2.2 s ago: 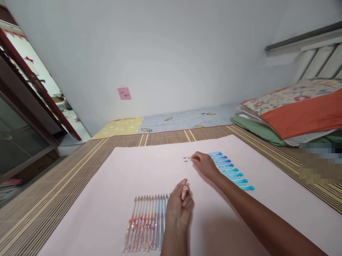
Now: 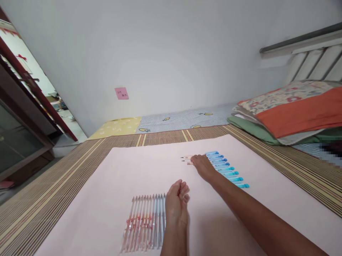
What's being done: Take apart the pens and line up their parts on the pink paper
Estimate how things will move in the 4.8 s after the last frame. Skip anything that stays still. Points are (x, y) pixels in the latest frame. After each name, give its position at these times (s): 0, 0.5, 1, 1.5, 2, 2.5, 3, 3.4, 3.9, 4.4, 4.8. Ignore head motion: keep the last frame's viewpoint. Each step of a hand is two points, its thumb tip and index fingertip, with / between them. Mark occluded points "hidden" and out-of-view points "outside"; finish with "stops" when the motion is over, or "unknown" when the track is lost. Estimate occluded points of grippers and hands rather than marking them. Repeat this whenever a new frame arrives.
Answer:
right hand: (194, 161)/(193, 164) (194, 160)/(192, 162) (194, 160)/(192, 162) (194, 160)/(192, 161) (200, 157)/(197, 156) (201, 161)/(201, 159) (195, 161)/(195, 155) (196, 162)/(197, 157) stops

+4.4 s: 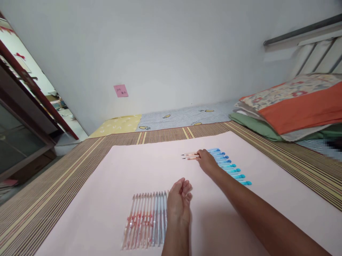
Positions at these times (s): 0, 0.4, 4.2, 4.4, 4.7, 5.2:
peach pen barrel with brown end: hidden hidden (215, 187) (211, 180) (212, 183) (215, 178)
right hand: (197, 158)/(197, 156) (197, 158)/(197, 156) (213, 183)/(212, 179) (213, 177)/(211, 174) (221, 178)/(217, 174) (207, 177)/(203, 182)

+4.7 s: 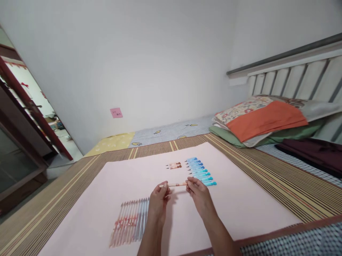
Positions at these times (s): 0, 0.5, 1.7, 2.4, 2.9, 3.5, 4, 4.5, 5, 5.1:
peach pen barrel with brown end: (182, 184) (184, 181) (182, 182) (181, 182) (184, 186) (165, 191) (162, 199) (169, 203) stops
white pen refill with dark tip: hidden hidden hidden (167, 188) (165, 186) (162, 183) (162, 182) (176, 180) (185, 176) (187, 180)
left hand: (167, 182)/(167, 183) (168, 185)/(168, 182) (164, 183)/(166, 187) (159, 181)/(164, 192) unknown
right hand: (188, 180)/(189, 178) (177, 179)/(177, 185) (173, 180)/(174, 186) (172, 181)/(172, 184) (179, 180)/(181, 184) (164, 187)/(164, 190) (166, 184)/(169, 195) (176, 176)/(176, 177) (189, 171)/(188, 173) (191, 172)/(190, 174)

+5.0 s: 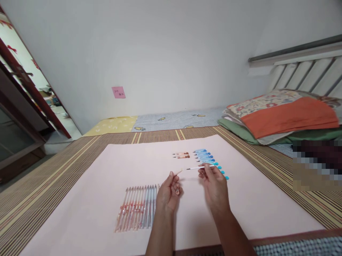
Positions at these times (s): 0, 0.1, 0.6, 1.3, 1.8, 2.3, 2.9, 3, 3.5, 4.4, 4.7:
white pen refill with dark tip: (199, 167) (201, 172) (190, 173) (188, 176) (184, 161) (183, 160) (183, 160) (183, 160) (182, 160) (182, 160) (187, 157)
translucent peach pen tip section: (178, 174) (178, 173) (181, 176) (179, 175) (180, 160) stops
left hand: (172, 172)/(175, 175) (172, 172)/(174, 175) (178, 172)/(177, 177) (181, 174)/(178, 174) (170, 172)/(169, 173) (170, 172)/(170, 172) stops
right hand: (206, 163)/(203, 165) (208, 164)/(204, 166) (189, 173)/(185, 170) (187, 176)/(184, 176) (187, 160)/(186, 162) (186, 158)/(185, 159) (185, 157)/(185, 158) (185, 157)/(184, 159) (184, 157)/(184, 158) (184, 157)/(183, 158) (182, 145)/(179, 152)

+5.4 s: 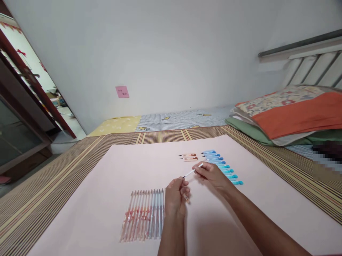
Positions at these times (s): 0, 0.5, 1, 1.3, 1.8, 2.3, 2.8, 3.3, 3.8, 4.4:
peach pen barrel with brown end: (188, 200) (189, 199) (186, 197) (186, 197) (187, 197) (187, 197) (187, 195) (190, 188) (191, 181) (187, 177)
white pen refill with dark tip: (193, 171) (192, 175) (189, 163) (189, 163) (187, 162) stops
left hand: (183, 175)/(183, 181) (183, 174)/(182, 179) (180, 178)/(181, 178) (180, 178)/(181, 177) (181, 178)/(181, 178) (181, 178)/(182, 178) (179, 178)/(180, 177) (179, 178)/(179, 176) (183, 175)/(184, 174) (185, 176)/(184, 175)
right hand: (194, 166)/(193, 170) (199, 172)/(198, 176) (193, 162)/(193, 164) (193, 161)/(193, 164) (192, 159)/(191, 162) (191, 160)/(191, 162) (194, 160)/(191, 161) (189, 190)/(187, 190) (190, 177)/(188, 179) (188, 180)/(186, 177)

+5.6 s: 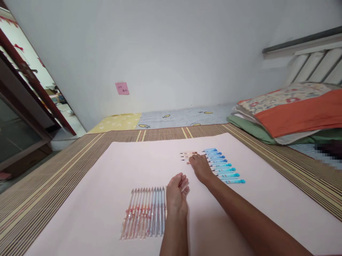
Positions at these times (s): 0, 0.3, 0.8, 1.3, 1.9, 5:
peach pen barrel with brown end: (189, 163) (189, 162) (189, 161) (189, 161) (190, 161) (198, 165)
right hand: (193, 161)/(191, 163) (192, 160)/(191, 162) (193, 159)/(191, 161) (193, 159)/(191, 161) (195, 158)/(192, 159) (171, 229)/(167, 230)

